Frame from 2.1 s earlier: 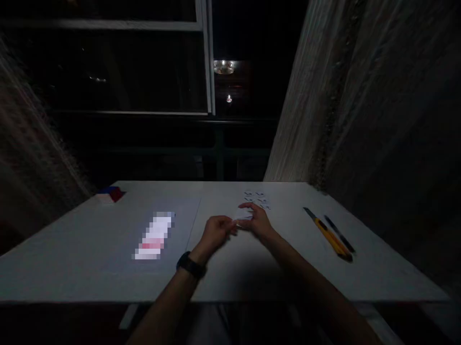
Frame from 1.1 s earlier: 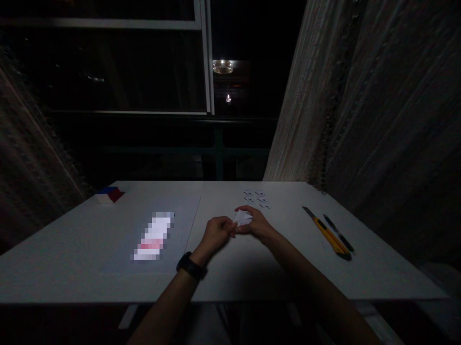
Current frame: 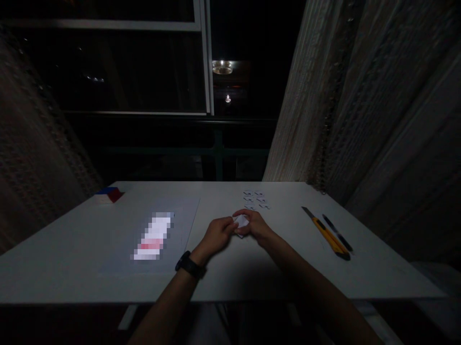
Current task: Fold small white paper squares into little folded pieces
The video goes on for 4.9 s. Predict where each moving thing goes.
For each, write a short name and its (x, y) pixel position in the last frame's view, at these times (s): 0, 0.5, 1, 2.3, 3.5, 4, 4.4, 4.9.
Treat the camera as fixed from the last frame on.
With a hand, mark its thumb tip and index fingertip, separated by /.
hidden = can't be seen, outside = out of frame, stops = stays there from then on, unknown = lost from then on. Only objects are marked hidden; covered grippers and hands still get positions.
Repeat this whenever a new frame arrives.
small folded white paper: (241, 223) (242, 226) (242, 220) (238, 223) (237, 230) (236, 229) (236, 231) (237, 233)
left hand: (237, 224)/(232, 235) (238, 231)/(237, 239) (232, 218)/(234, 228) (236, 221)/(234, 224) (237, 221)/(232, 230) (235, 222)/(236, 229) (237, 225)/(234, 230) (237, 225)/(232, 231)
right hand: (237, 232)/(234, 217) (236, 240)/(230, 222) (236, 224)/(238, 215) (238, 216)/(239, 211) (237, 218)/(238, 221) stops

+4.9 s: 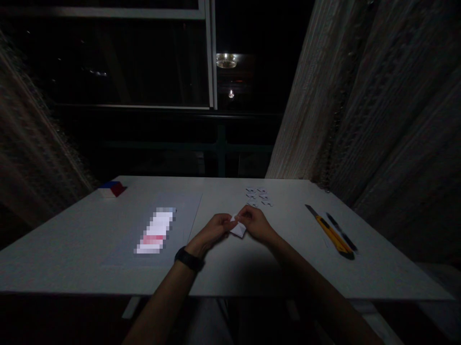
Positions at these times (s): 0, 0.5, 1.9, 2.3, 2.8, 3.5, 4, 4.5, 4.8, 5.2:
right hand: (237, 217)/(239, 219) (236, 220)/(240, 219) (239, 219)/(241, 220) (237, 222)/(238, 221) (235, 224)/(239, 222) (232, 229)/(237, 222) stops

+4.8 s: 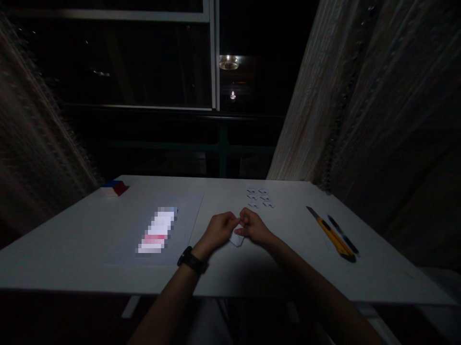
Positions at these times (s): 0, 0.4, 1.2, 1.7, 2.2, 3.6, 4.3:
small folded white paper: (237, 237) (236, 234) (238, 236) (238, 230) (237, 220) stops
left hand: (239, 220)/(238, 226) (238, 219)/(237, 221) (241, 224)/(240, 223) (238, 219)/(238, 219) (235, 213)/(234, 213) (236, 212)/(232, 220) (235, 211)/(234, 216)
right hand: (236, 232)/(244, 222) (235, 230)/(241, 220) (235, 231)/(241, 220) (236, 231)/(239, 216) (235, 228)/(238, 215) (237, 222)/(238, 213) (239, 217)/(240, 210)

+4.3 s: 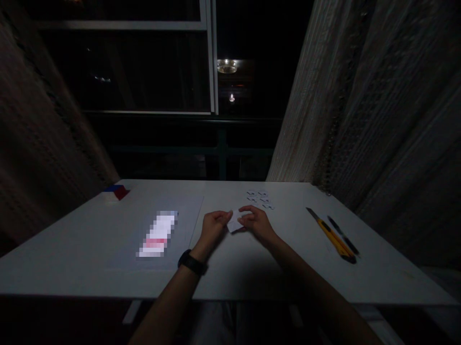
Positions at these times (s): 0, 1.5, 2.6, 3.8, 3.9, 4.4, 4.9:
left hand: (234, 214)/(233, 219) (236, 218)/(232, 217) (238, 221)/(236, 219) (241, 224)/(238, 218) stops
right hand: (238, 220)/(240, 213) (236, 221)/(236, 221) (240, 220)/(243, 221) stops

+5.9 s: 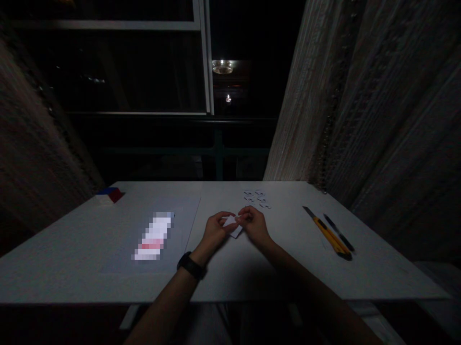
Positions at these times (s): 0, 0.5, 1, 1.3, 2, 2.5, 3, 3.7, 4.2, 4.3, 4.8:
left hand: (239, 224)/(235, 216) (240, 228)/(236, 218) (240, 231)/(235, 219) (235, 220)/(229, 216) (233, 218)/(229, 223) stops
right hand: (237, 219)/(240, 216) (238, 219)/(242, 215) (236, 219)/(237, 218) (232, 225)/(235, 215) (233, 226)/(234, 217) (233, 228)/(234, 217) (233, 226)/(234, 216) (231, 228)/(233, 217) (233, 225)/(235, 212) stops

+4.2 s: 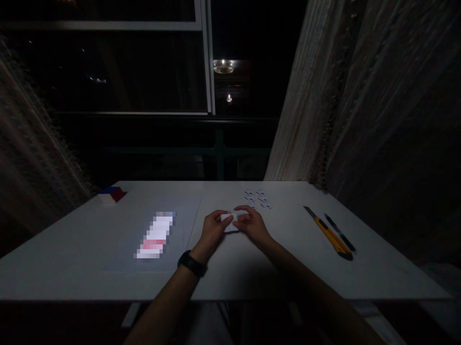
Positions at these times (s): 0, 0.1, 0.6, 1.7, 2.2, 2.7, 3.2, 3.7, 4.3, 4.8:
right hand: (234, 224)/(236, 211) (234, 225)/(235, 212) (234, 224)/(235, 218) (238, 219)/(236, 222) (238, 220)/(236, 222) (239, 218)/(236, 214) (243, 221)/(236, 223) (245, 226)/(234, 226) (243, 234)/(237, 236) (241, 215)/(240, 228)

